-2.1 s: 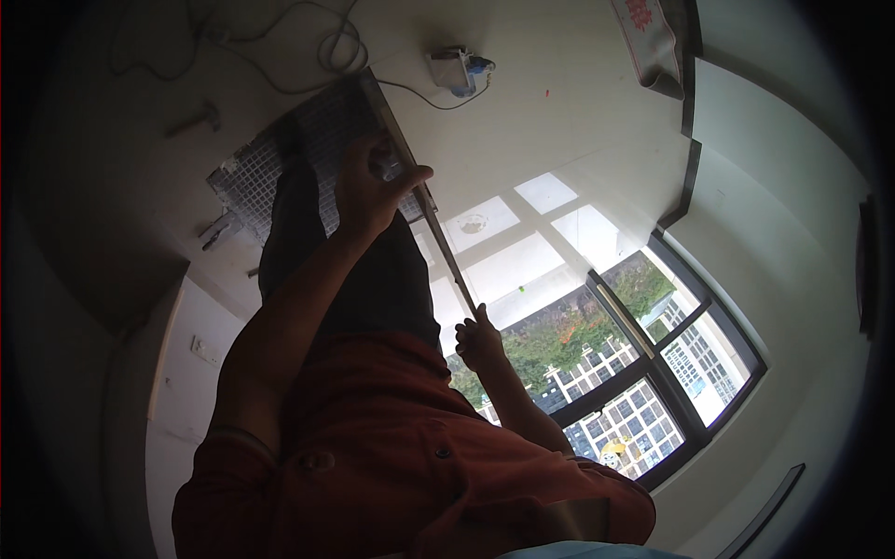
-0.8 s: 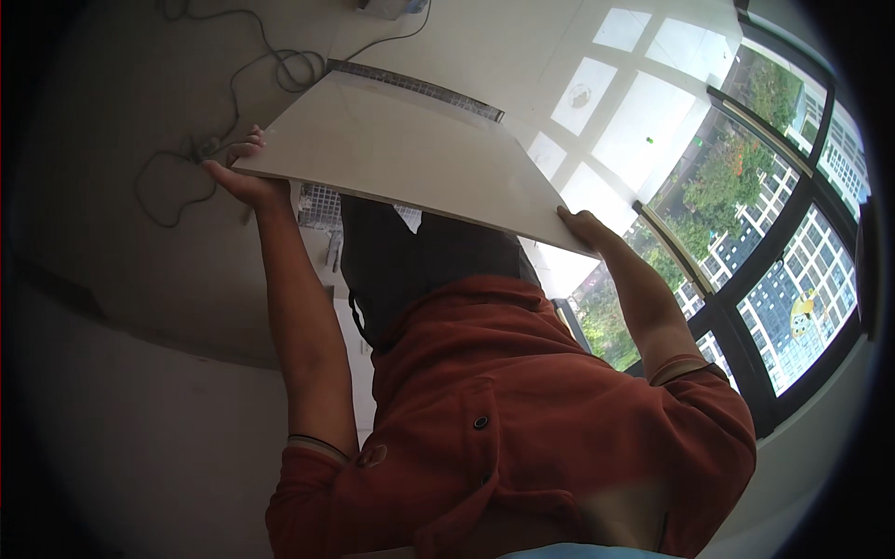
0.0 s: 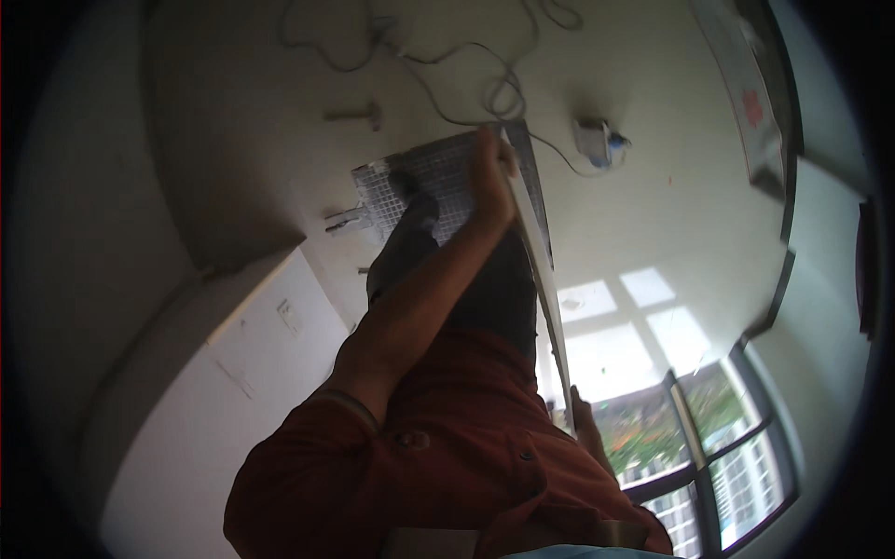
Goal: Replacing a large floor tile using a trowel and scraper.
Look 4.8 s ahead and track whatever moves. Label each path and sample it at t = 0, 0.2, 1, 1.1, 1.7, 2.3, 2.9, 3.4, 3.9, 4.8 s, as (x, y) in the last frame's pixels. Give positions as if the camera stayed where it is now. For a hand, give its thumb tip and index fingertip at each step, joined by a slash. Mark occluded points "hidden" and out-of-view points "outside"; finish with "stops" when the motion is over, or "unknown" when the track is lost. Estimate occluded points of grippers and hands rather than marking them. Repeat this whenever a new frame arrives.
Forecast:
large square beige tile: (538, 266) (553, 249) (268, 100) (248, 97) (147, 109) (123, 127) (120, 140) (121, 145) (121, 147) (113, 157)
left hand: (481, 131)/(505, 164) (371, 123)/(408, 160) (105, 159)/(116, 153) (99, 157)/(109, 151) (77, 185)/(80, 177) (83, 215)/(83, 202) (97, 213)/(95, 202) (97, 216)/(97, 206) (98, 218)/(98, 209) (95, 223)/(99, 215)
right hand: (574, 386)/(568, 406) (572, 364)/(570, 387) (309, 108)/(341, 125) (284, 95)/(313, 110) (143, 57)/(155, 45) (98, 78)/(103, 60) (93, 106)/(94, 91) (93, 115)/(95, 99) (96, 114)/(94, 104) (77, 130)/(83, 123)

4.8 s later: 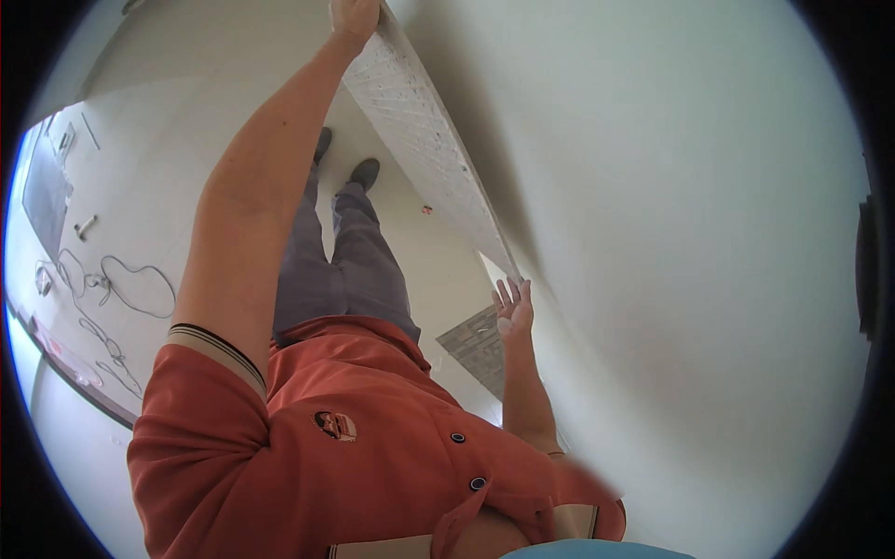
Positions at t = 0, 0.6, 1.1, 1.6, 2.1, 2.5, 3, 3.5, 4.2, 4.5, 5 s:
large square beige tile: (427, 133) (439, 136) (454, 106) (478, 60) stops
left hand: outside outside (260, 296)/(255, 302) (299, 363)/(302, 361) (258, 388)/(264, 386) (262, 386)/(269, 382) (199, 362)/(207, 358) (152, 342)/(160, 339) (125, 332)/(136, 327) (136, 296)/(150, 297) (126, 270)/(135, 262)
right hand: (524, 283)/(513, 276) (528, 262)/(530, 266) (537, 256)/(536, 262) (485, 267)/(498, 267) (338, 301)/(368, 284) (228, 286)/(253, 258) (132, 198)/(157, 176) (88, 181)/(108, 164) (47, 139)/(61, 124) unknown

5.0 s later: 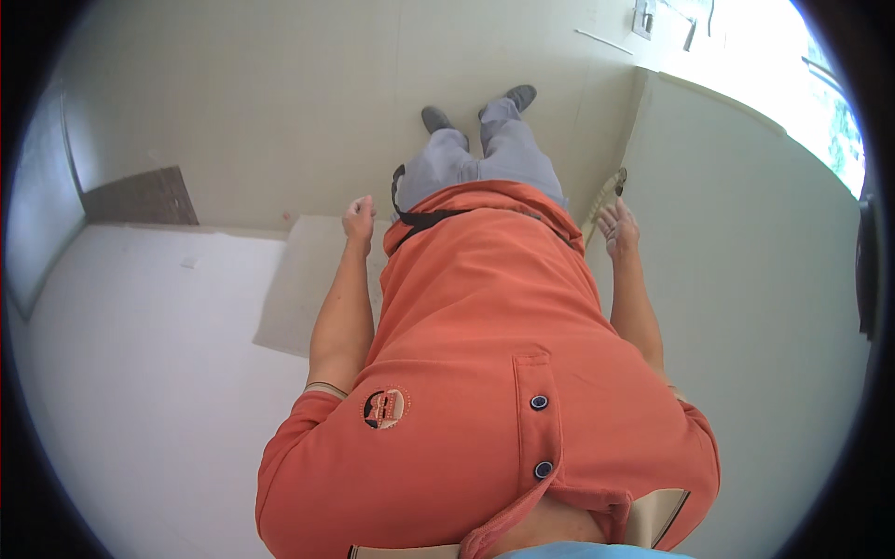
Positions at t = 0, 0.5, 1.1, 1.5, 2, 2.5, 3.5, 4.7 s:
left hand: (368, 199)/(369, 202) (378, 200)/(383, 203) (384, 177)/(390, 181) (377, 177)/(384, 180) (366, 171)/(371, 175) (398, 59)/(398, 69) unknown
right hand: (619, 200)/(615, 202) (615, 150)/(617, 150) (634, 138)/(636, 140) (631, 135)/(634, 135) (624, 159)/(624, 161) (673, 120)/(667, 127) (720, 73)/(709, 83) unknown

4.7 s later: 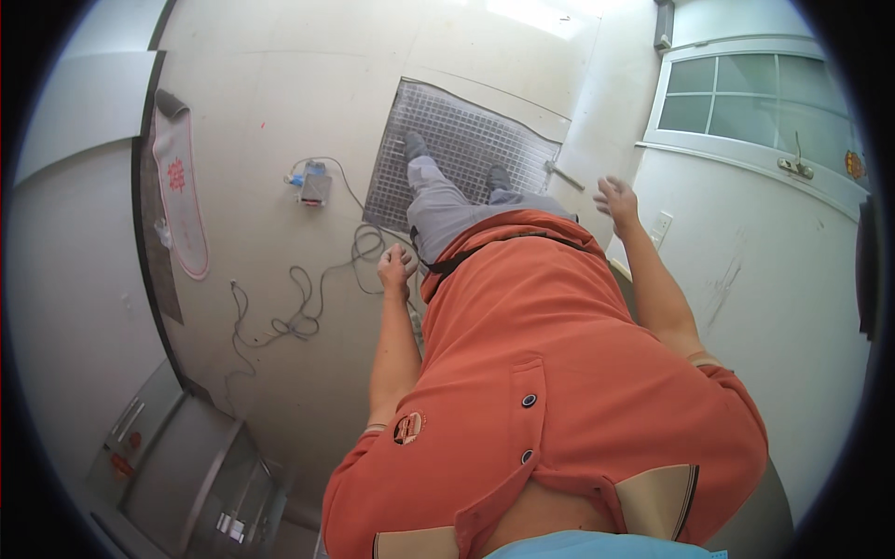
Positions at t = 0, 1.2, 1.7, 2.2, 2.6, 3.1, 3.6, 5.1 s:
left hand: (397, 246)/(400, 247) (284, 89)/(285, 101) (267, 7)/(267, 17) (264, 13)/(263, 21) outside outside outside unknown
right hand: (602, 183)/(608, 181) (528, 104)/(536, 118) (425, 128)/(435, 149) (395, 139)/(404, 158) (334, 171)/(336, 190) (302, 102)/(309, 125) (315, 129)/(318, 147) (343, 217)/(341, 227)

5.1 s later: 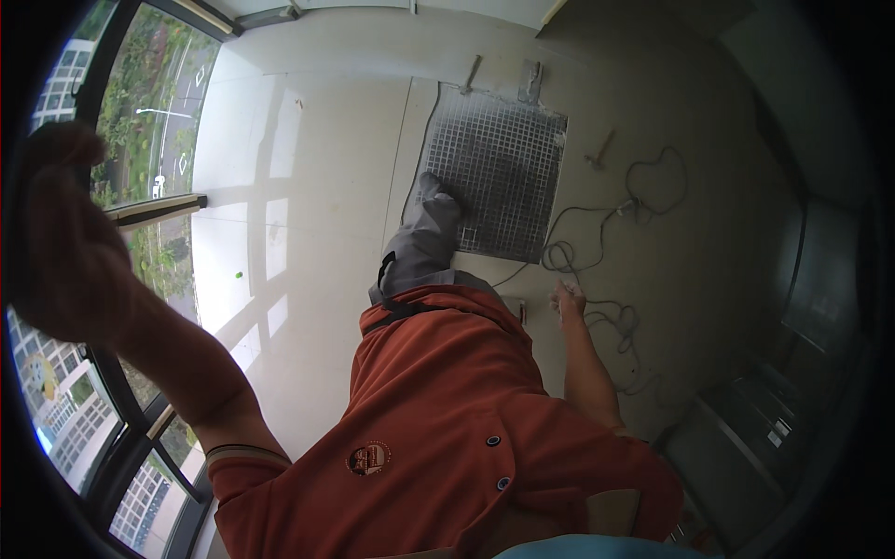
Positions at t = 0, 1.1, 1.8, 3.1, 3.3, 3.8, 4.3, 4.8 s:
right hand: (559, 282)/(564, 283) (463, 120)/(473, 124) (416, 144)/(429, 148) (427, 139)/(431, 143) (439, 104)/(447, 106) (439, 94)/(443, 95) stops

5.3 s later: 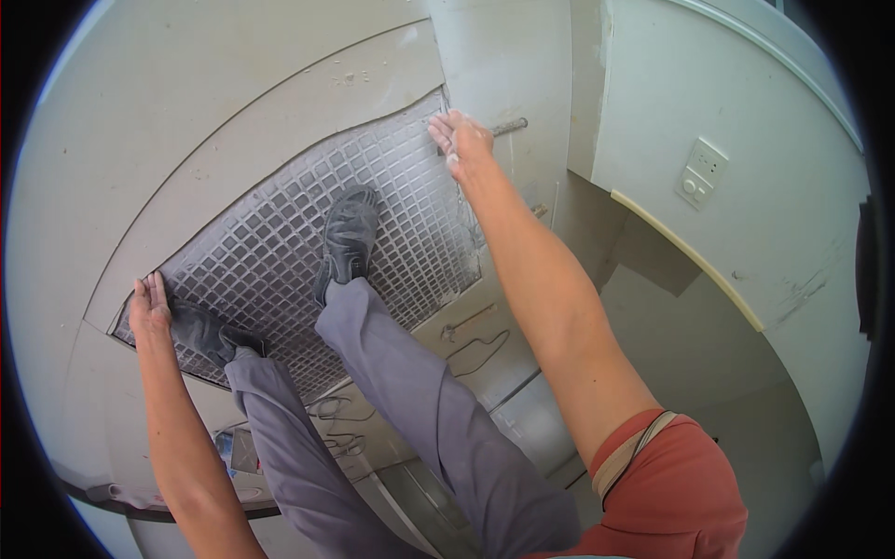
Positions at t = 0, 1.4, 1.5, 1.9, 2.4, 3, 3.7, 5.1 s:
narrow broken tile strip with curved edge: (259, 137) (242, 144) (239, 138) (228, 131) (202, 144) (214, 131) (229, 149) (295, 223)
left hand: (137, 279)/(144, 276) (135, 270)/(143, 276) (154, 260)/(154, 278) (333, 109)/(310, 95) (366, 87)/(371, 24) (324, 138)/(327, 57) (312, 147)/(306, 73) (253, 342)/(175, 279)
right hand: (450, 112)/(449, 112) (419, 87)/(415, 92) (418, 90)/(415, 97) (406, 92)/(397, 102) (405, 91)/(397, 98) (412, 92)/(401, 97) (415, 93)/(406, 96) (516, 153)/(492, 142)

